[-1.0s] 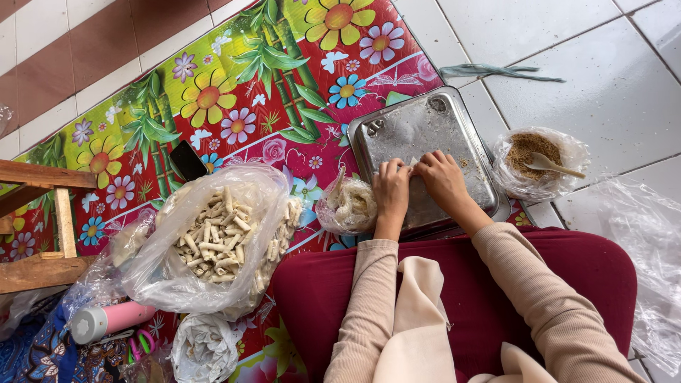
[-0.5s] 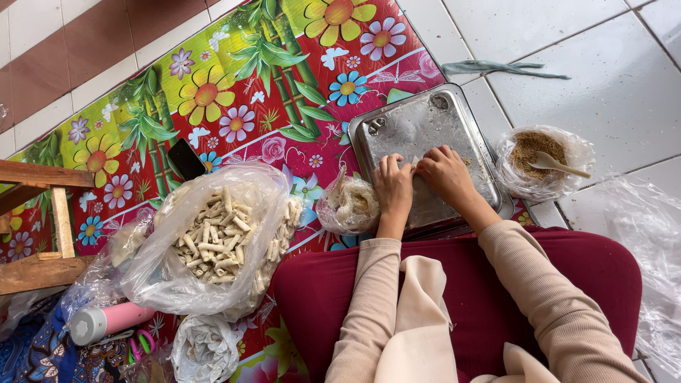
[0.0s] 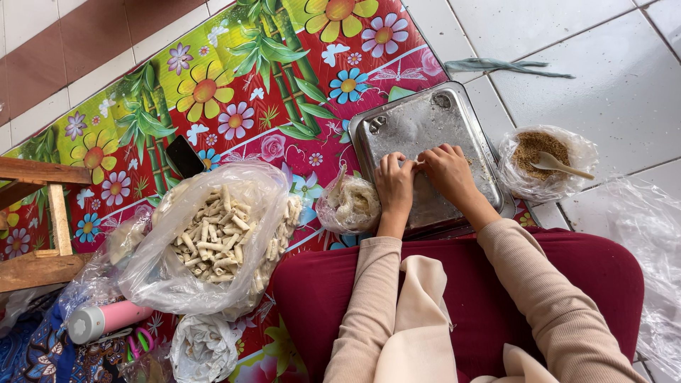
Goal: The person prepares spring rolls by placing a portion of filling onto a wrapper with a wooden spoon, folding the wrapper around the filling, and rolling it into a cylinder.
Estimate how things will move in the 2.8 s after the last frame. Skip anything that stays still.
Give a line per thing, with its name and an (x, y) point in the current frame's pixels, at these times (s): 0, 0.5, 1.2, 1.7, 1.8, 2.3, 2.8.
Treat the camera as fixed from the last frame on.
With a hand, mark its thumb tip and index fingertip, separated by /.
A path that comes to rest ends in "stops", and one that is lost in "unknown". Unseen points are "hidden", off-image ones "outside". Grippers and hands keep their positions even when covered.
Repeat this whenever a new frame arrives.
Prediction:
small pale spring roll: (416, 163) (419, 160) (419, 157) (419, 154) (420, 153) (414, 143) (242, 181)
left hand: (414, 168)/(411, 163) (417, 164)/(414, 159) (414, 162)/(414, 156) (416, 159)/(412, 148) (416, 157)/(411, 149) (405, 151)/(412, 151) (272, 181)/(275, 174)
right hand: (421, 166)/(423, 162) (423, 165)/(425, 161) (422, 159)/(426, 156) (425, 156)/(427, 150) (428, 153)/(426, 145) (443, 171)/(405, 146) (510, 164)/(495, 150)

